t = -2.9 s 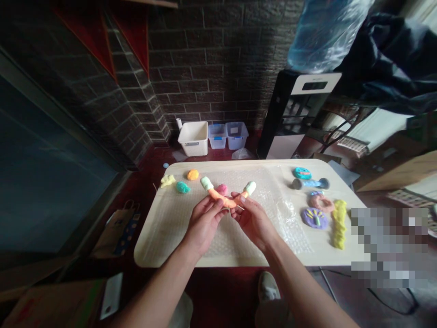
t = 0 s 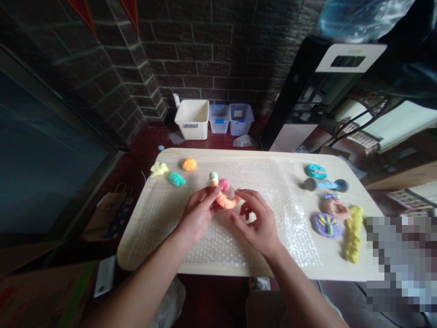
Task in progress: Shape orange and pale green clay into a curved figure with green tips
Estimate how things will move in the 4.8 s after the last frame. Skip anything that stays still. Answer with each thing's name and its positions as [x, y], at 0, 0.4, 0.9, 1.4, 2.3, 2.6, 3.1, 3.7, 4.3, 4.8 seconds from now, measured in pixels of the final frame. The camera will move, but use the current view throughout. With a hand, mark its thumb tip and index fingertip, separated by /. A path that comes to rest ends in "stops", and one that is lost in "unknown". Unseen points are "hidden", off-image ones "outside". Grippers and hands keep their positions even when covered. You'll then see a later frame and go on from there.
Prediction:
orange clay roll with pale green tips: [227, 203] [234, 203] [247, 207] [235, 207] [234, 211] [234, 212] [229, 212] [239, 203] [238, 197] [240, 199]
left hand: [220, 187]/[225, 191] [235, 203]/[234, 195] [237, 199]/[239, 196] [231, 194]/[228, 190] [218, 184]/[226, 182] [215, 185]/[223, 182] [217, 197]/[221, 182] [237, 201]/[237, 196] [235, 202]/[234, 193] [235, 204]/[236, 196]
right hand: [233, 212]/[236, 193] [233, 211]/[233, 200] [256, 201]/[252, 188] [248, 197]/[241, 192] [247, 195]/[244, 191] [252, 193]/[244, 194] [244, 197]/[240, 195] [250, 194]/[250, 191] [236, 204]/[235, 199] [238, 207]/[238, 200]

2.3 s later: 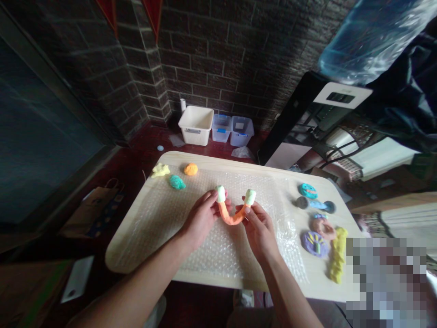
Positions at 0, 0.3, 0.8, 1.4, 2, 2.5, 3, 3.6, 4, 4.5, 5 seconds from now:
orange clay roll with pale green tips: [233, 220] [232, 221] [227, 221] [238, 214] [237, 208] [239, 210] stops
left hand: [221, 192]/[227, 192] [217, 193]/[225, 192] [219, 205]/[223, 191] [236, 211]/[236, 206] [234, 212]/[234, 203] [234, 214]/[235, 206] [237, 213]/[237, 209] [237, 213]/[235, 207] [239, 215]/[236, 208] [242, 221]/[239, 215] [239, 212]/[242, 208]
right hand: [247, 207]/[243, 202] [251, 205]/[243, 205] [243, 208]/[239, 206] [249, 206]/[249, 203] [235, 214]/[234, 209] [237, 217]/[236, 210] [238, 217]/[237, 212] [240, 213]/[238, 209] [243, 211]/[238, 213] [243, 213]/[239, 216] [250, 208]/[244, 217]

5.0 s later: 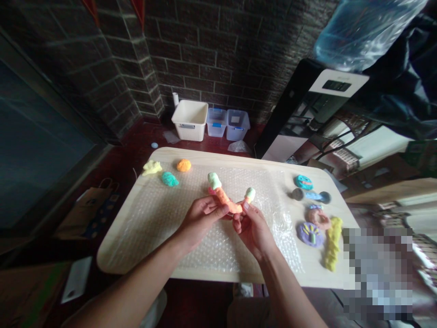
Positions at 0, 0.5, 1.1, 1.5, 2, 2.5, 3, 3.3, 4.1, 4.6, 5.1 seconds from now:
orange clay roll with pale green tips: [233, 207] [229, 206] [225, 206] [223, 206] [226, 205] [223, 204] [224, 201] [228, 204] [227, 203] [223, 199] [220, 200]
left hand: [232, 207]/[235, 202] [227, 206]/[227, 192] [222, 202]/[224, 192] [228, 210]/[224, 208] [223, 202]/[222, 192] [227, 206]/[225, 195] [224, 203]/[224, 198] [228, 203]/[229, 204] [218, 196]/[222, 191] [211, 191]/[217, 194] [209, 194]/[216, 195]
right hand: [244, 202]/[237, 211] [239, 201]/[233, 209] [228, 218]/[229, 203] [230, 220]/[227, 209] [228, 218]/[231, 199] [230, 217]/[227, 201] [234, 206]/[225, 210] [239, 203]/[230, 204] [243, 200]/[233, 199] [243, 200]/[236, 199] [239, 203]/[232, 203]

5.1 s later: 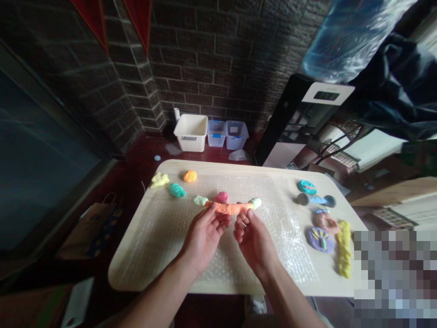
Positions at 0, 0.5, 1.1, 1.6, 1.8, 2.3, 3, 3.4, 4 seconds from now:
orange clay roll with pale green tips: [229, 209] [217, 221] [218, 284] [219, 248] [220, 237] [231, 226] [237, 222] [235, 213] [236, 213]
thin wooden toothpick: [243, 223] [227, 235] [227, 307] [225, 266] [229, 251] [237, 245] [238, 246] hidden hidden
left hand: [218, 204]/[225, 203] [218, 219]/[222, 220] [209, 281]/[214, 264] [199, 238]/[206, 242] [202, 223]/[212, 226] [226, 224]/[228, 212] [234, 222]/[232, 219] [230, 211]/[229, 207] [228, 207]/[227, 204]
right hand: [248, 210]/[241, 211] [231, 222]/[224, 222] [221, 293]/[219, 274] [224, 253]/[223, 239] [230, 238]/[228, 234] [240, 232]/[239, 230] [237, 226]/[236, 226] [241, 210]/[236, 212] [248, 211]/[242, 208]

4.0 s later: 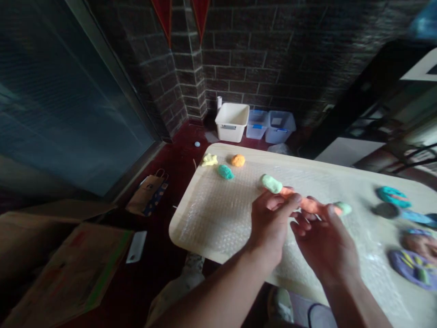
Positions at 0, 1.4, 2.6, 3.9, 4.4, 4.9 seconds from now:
orange clay roll with pale green tips: [307, 204] [293, 198] [297, 215] [304, 239] [305, 252] [299, 243]
left hand: [304, 194]/[295, 192] [281, 188]/[276, 185] [295, 206]/[297, 210] [295, 216]/[290, 205] [293, 207]/[292, 212] [289, 207]/[288, 203]
right hand: [325, 204]/[309, 201] [302, 197]/[295, 199] [310, 210]/[300, 219] [350, 221]/[323, 212] [338, 223]/[322, 224] [332, 220]/[311, 217]

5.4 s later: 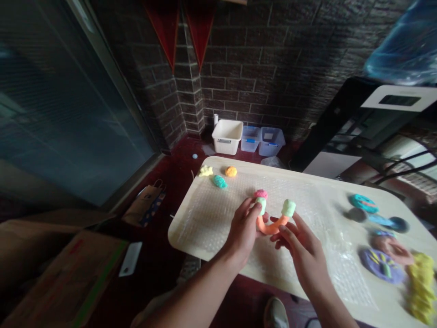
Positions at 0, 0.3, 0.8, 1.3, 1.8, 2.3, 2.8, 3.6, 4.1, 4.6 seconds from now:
orange clay roll with pale green tips: [270, 230] [269, 228] [278, 228] [284, 225] [287, 223] [289, 222] stops
left hand: [263, 204]/[265, 200] [262, 202]/[265, 199] [271, 211]/[271, 211] [279, 213]/[279, 217] [288, 221]/[283, 218] [289, 221]/[284, 217] [292, 225]/[285, 222] [293, 227]/[287, 222] [291, 225]/[283, 222] [288, 218]/[285, 220]
right hand: [281, 226]/[281, 209] [274, 227]/[274, 214] [286, 222]/[282, 219] [292, 225]/[290, 218] [293, 225]/[296, 220] [292, 228]/[296, 219] [290, 230]/[297, 220] [294, 228]/[299, 218] [290, 228]/[298, 219] [309, 222]/[304, 218]

